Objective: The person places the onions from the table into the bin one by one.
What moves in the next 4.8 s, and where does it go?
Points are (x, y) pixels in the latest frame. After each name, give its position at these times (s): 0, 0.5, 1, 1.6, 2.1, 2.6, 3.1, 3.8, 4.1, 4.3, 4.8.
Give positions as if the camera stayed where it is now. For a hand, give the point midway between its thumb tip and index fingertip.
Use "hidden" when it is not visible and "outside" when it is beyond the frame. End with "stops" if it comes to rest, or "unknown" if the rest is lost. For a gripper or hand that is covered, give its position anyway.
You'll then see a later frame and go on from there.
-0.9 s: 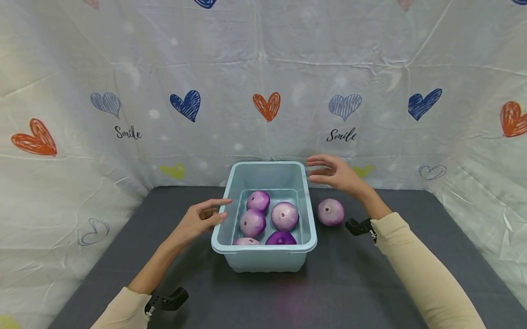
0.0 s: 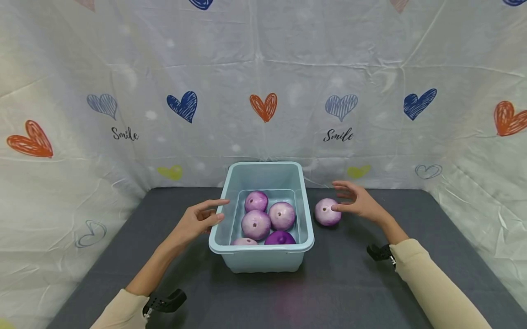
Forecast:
pale purple onion: (328, 212) (327, 212) (329, 212) (337, 207) (341, 204) (340, 198) (333, 185) (317, 175) (306, 171) (299, 170) (280, 193)
right hand: (315, 194) (310, 206) (310, 207) (319, 203) (324, 198) (323, 192) (317, 180) (301, 170) (289, 167) (284, 166) (280, 164)

